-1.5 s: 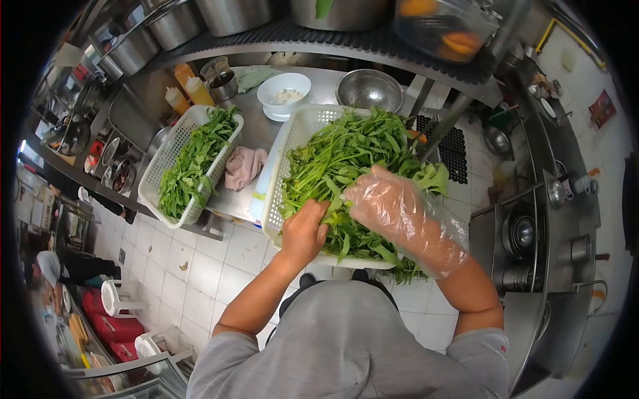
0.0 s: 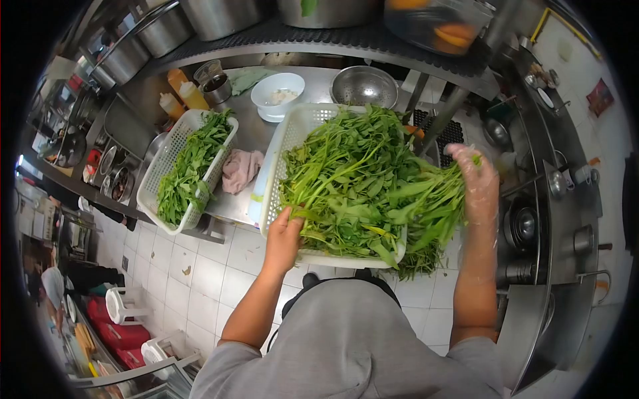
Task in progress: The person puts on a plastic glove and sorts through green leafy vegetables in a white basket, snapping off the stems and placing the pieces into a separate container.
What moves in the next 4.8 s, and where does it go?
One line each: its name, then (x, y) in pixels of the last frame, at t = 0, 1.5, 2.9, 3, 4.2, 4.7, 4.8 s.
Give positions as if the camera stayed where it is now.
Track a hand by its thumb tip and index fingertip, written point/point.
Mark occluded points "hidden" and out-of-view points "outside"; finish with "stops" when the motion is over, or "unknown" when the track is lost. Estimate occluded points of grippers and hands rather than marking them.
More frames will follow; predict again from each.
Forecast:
large bunch of leafy greens: (439, 199) (529, 251) (443, 185) (447, 192) (435, 240) (482, 190) (476, 200)
left hand: (301, 211)/(306, 205) (447, 209)/(450, 189) (369, 194)/(373, 193) (379, 198)/(379, 199) (351, 184)/(348, 177) (385, 203)/(388, 194) (400, 208)/(405, 199)
right hand: (461, 148)/(454, 149) (582, 235)/(579, 216) (389, 198)/(382, 189) (396, 200)/(390, 191) (437, 208)/(436, 206) (426, 199)/(421, 184) (424, 207)/(421, 194)

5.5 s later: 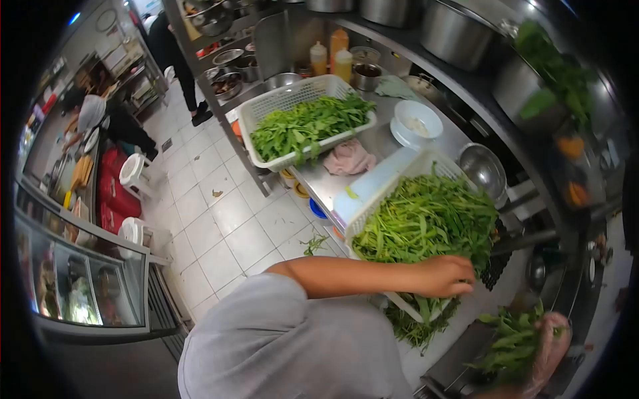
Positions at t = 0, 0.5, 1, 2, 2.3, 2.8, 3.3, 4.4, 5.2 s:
large bunch of leafy greens: (511, 341) (345, 122) (307, 127) hidden hidden hidden hidden hidden hidden
left hand: (464, 291)/(468, 279) (252, 242)/(255, 240) (230, 238)/(230, 236) (432, 230)/(435, 226) (473, 305)/(482, 300) (389, 251)/(388, 244) (238, 327)/(235, 323) (239, 340)/(236, 339) (238, 338)/(235, 338)
right hand: (548, 321)/(545, 317) (319, 89)/(332, 93) (295, 83)/(307, 84) (523, 310)/(511, 296) (518, 328)/(510, 317) (487, 330)/(480, 326) (435, 280)/(438, 272) (425, 236)/(425, 244) (426, 235)/(426, 243)

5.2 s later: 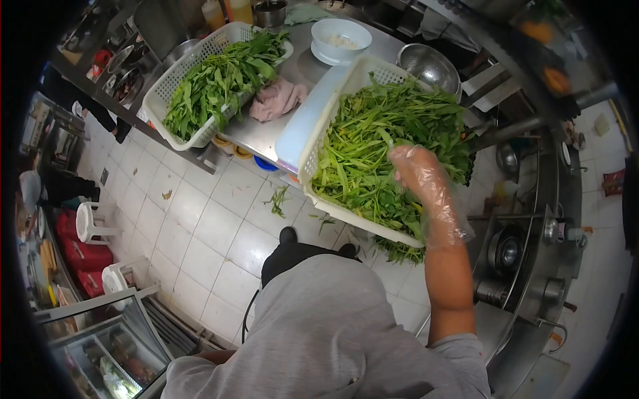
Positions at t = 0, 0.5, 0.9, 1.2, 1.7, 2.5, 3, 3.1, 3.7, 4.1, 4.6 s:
small bunch of leafy green stems: hidden hidden (441, 146) (442, 171) (436, 171) (469, 246) (489, 269) (480, 275) (444, 260) (436, 225) (464, 235)
left hand: (250, 330)/(248, 330) (254, 172)/(252, 163) (393, 149)/(394, 140) (435, 159)/(430, 161) (438, 163)/(434, 167) (480, 227)/(479, 223) (428, 213)/(437, 208) (392, 198)/(400, 196) (394, 180)/(393, 176) (423, 210)/(421, 208) (458, 226)/(464, 217)
right hand: (393, 151)/(395, 160) (386, 131)/(385, 134) (455, 133)/(445, 133) (449, 152)/(440, 152) (444, 175)/(445, 171) (472, 232)/(468, 235) (514, 259)/(510, 255) (509, 260)/(506, 257) (462, 229)/(459, 217) (446, 199)/(441, 190) (464, 229)/(467, 221)

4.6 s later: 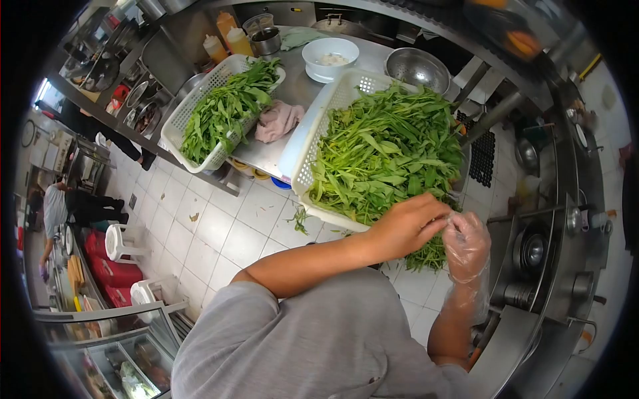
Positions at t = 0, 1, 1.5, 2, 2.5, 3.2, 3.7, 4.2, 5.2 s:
small bunch of leafy green stems: (449, 227) (481, 277) (477, 274) (437, 189) (442, 230) (528, 277) (513, 268) (471, 196) (514, 265)
left hand: (441, 219)/(445, 208) (398, 133)/(402, 124) (356, 109)/(356, 103) (402, 179)/(401, 174) (427, 214)/(429, 206) (360, 122)/(356, 117) (362, 103)/(361, 107) (412, 175)/(411, 171) (476, 219)/(479, 207)
right hand: (450, 221)/(451, 213) (506, 248)/(500, 250) (500, 234)/(496, 235) (453, 198)/(454, 188) (458, 188)/(456, 186) (565, 284)/(562, 272) (552, 253)/(545, 246) (473, 198)/(474, 183) (551, 247)/(547, 246)

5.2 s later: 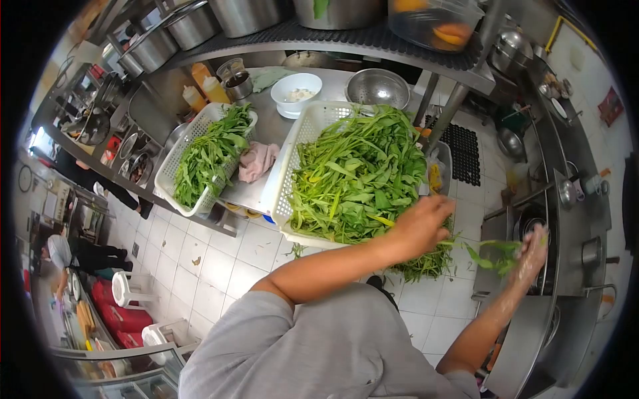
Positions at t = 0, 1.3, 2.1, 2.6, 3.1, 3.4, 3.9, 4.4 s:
small bunch of leafy green stems: (501, 253) (422, 167) (445, 150) (445, 176) (433, 178) (477, 165) (438, 200) (504, 209)
handful of long leafy stalks: hidden (370, 165) (372, 174) (363, 182) (375, 177) (348, 176) (357, 190) (453, 198)
left hand: (444, 217)/(445, 205) (344, 177)/(341, 173) (346, 188)/(345, 187) (353, 187)/(351, 194) (355, 193)/(356, 200) (337, 182)/(345, 192) (347, 185)/(352, 192) (438, 211)/(438, 206)
right hand: (536, 226)/(533, 225) (424, 168)/(423, 156) (468, 103)/(459, 105) (387, 193)/(389, 188) (432, 145)/(429, 144) (493, 129)/(485, 129) (375, 208)/(371, 198) (535, 180)/(531, 174)

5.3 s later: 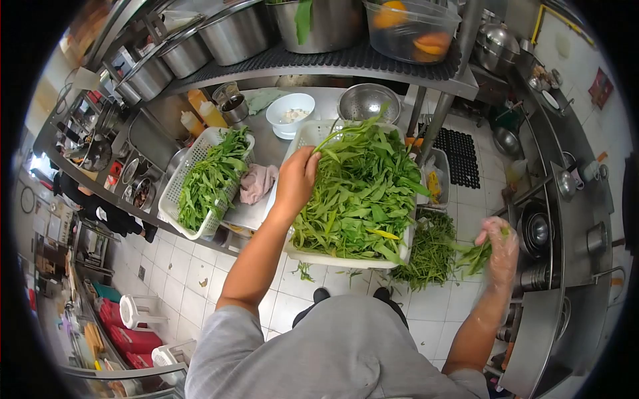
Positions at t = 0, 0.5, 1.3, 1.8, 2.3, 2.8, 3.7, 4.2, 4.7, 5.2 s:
small bunch of leafy green stems: (477, 254) (425, 174) (420, 197) (396, 192) (414, 189) (522, 245) (421, 209) (483, 242) (488, 246) (198, 180)
handful of long leafy stalks: (349, 135) (347, 189) (338, 187) (318, 222) (354, 242) hidden hidden hidden hidden hidden
left hand: (318, 152)/(317, 148) (338, 196)/(335, 189) (311, 209)/(317, 211) (301, 229)/(304, 227) (338, 257)/(342, 250) (381, 215)/(376, 207) (367, 224)/(368, 217) (465, 216)/(467, 210) (335, 180)/(336, 176) (229, 281)/(233, 281)
right hand: (491, 220)/(485, 221) (375, 192)/(368, 178) (416, 157)/(413, 158) (344, 214)/(336, 205) (459, 148)/(455, 154) (568, 233)/(561, 225) (388, 220)/(382, 208) (503, 195)/(502, 195) (507, 216)/(504, 208) (161, 159)/(173, 157)

